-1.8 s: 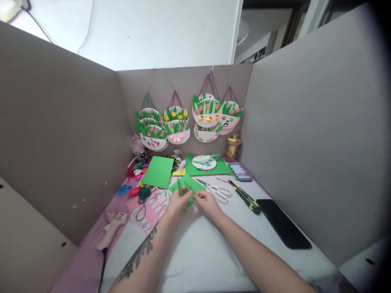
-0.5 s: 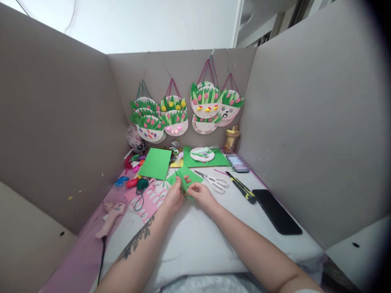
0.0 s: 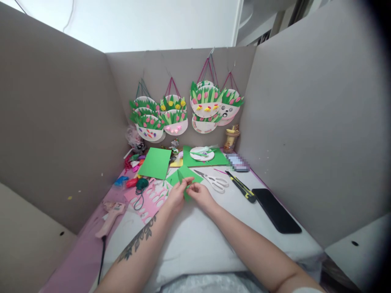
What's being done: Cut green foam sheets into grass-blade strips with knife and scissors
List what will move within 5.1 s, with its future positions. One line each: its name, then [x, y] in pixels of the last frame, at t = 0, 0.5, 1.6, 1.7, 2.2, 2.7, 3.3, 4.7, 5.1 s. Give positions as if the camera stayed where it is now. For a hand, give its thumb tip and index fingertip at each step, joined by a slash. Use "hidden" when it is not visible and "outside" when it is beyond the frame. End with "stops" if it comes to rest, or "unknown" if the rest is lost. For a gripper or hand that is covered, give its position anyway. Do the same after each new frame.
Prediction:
bunch of green grass-blade strips: [182, 181] [183, 181] [182, 185] [182, 185] [181, 190] [182, 186] [175, 191] [181, 186] [190, 193]
left hand: [187, 179]/[192, 180] [188, 180]/[194, 180] [190, 182]/[197, 183] [188, 180]/[197, 183] [165, 171]/[175, 169] [173, 175]/[183, 171] [167, 174]/[173, 176] unknown
right hand: [185, 190]/[190, 192] [185, 191]/[190, 194] [187, 188]/[184, 190] [186, 189]/[187, 195] [187, 188]/[190, 194] [187, 188]/[189, 194] [200, 154]/[199, 155] [183, 186]/[189, 189] [188, 180]/[187, 183]

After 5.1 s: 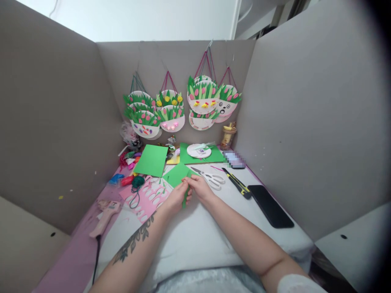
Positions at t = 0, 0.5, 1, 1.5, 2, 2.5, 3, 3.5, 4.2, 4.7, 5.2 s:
bunch of green grass-blade strips: [186, 190] [197, 178] [191, 181] [190, 178] [183, 173] [177, 178] [180, 180] [194, 177] [198, 180] [192, 177] [195, 181]
left hand: [190, 180]/[190, 188] [194, 186]/[194, 194] [192, 182]/[193, 188] [191, 185]/[191, 192] [186, 179]/[190, 186] [182, 182]/[184, 182] [181, 175]/[188, 181] [195, 184]/[193, 191] [195, 189]/[197, 195] [194, 185]/[195, 188] [196, 189]/[196, 187]
right hand: [185, 178]/[183, 181] [202, 165]/[201, 168] [188, 177]/[187, 179] [187, 174]/[189, 178] [210, 146]/[210, 147] [206, 145]/[203, 143] [186, 204]/[180, 198] [192, 181]/[192, 178] [193, 183]/[197, 187] [207, 172]/[205, 166] [201, 181]/[194, 168]

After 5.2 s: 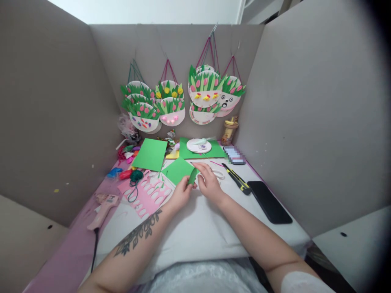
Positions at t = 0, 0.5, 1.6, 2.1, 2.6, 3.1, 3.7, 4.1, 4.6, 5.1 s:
bunch of green grass-blade strips: [193, 176] [199, 175] [199, 177] [234, 168] stops
small green foam sheet: [178, 172] [178, 172] [178, 172] [178, 172] [178, 172] [178, 172] [186, 165] [187, 167] [188, 170] [186, 171]
white-handled scissors: [216, 174] [216, 174] [216, 174] [216, 174] [204, 170] [217, 167] [222, 173] stops
left hand: [194, 184]/[195, 182] [193, 184]/[194, 190] [188, 185]/[188, 193] [181, 179]/[183, 185] [183, 188]/[184, 185] [168, 185]/[172, 184] [169, 182]/[169, 182] [185, 184]/[187, 177] [184, 183]/[184, 181] [181, 182]/[182, 185]
right hand: [200, 176]/[193, 163] [196, 171]/[199, 177] [207, 171]/[210, 171] [245, 167]/[245, 167] [208, 175]/[209, 170] [213, 174]/[210, 168] [201, 166]/[204, 169] [199, 176]/[202, 170] [200, 179]/[199, 175] [193, 181]/[191, 182]

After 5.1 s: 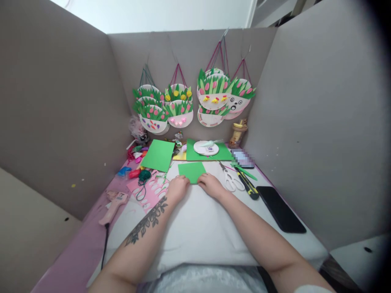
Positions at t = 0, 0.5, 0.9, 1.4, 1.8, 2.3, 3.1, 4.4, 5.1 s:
left hand: [187, 183]/[188, 185] [185, 181]/[186, 184] [185, 182]/[185, 183] [186, 180]/[187, 182] [186, 180]/[186, 182] [180, 180]/[179, 181] [190, 184]/[195, 184] [183, 181]/[188, 181] [187, 186]/[193, 185]
right hand: [199, 183]/[197, 183] [201, 181]/[200, 182] [201, 180]/[200, 182] [200, 178]/[201, 179] [200, 178]/[202, 179] [208, 177]/[208, 176] [208, 179]/[200, 177] [206, 179]/[202, 179] [201, 182]/[199, 183]

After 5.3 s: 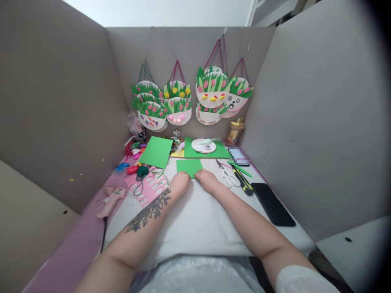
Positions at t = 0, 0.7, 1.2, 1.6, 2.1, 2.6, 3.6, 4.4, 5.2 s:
left hand: [187, 179]/[189, 181] [189, 176]/[189, 177] [179, 177]/[180, 179] [179, 177]/[177, 177] [178, 175]/[181, 170] [188, 179]/[190, 179] [173, 177]/[178, 176] [180, 180]/[182, 182] [173, 179]/[175, 179]
right hand: [198, 177]/[196, 179] [196, 176]/[195, 177] [202, 174]/[201, 176] [203, 174]/[204, 175] [206, 175]/[204, 173] [199, 178]/[191, 176] [209, 179]/[205, 178] [193, 186]/[186, 178] [206, 178]/[203, 178]

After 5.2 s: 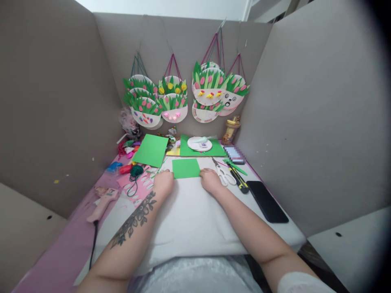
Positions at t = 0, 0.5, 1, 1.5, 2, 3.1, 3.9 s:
left hand: [168, 179]/[170, 179] [182, 178]/[182, 180] [181, 176]/[182, 179] [174, 176]/[175, 177] [177, 176]/[182, 176] [167, 177]/[172, 175] [180, 179]/[181, 181]
right hand: [203, 177]/[199, 178] [194, 177]/[193, 179] [194, 175]/[192, 177] [200, 173]/[199, 174] [202, 175]/[194, 173] [208, 175]/[201, 174] [197, 179]/[195, 180]

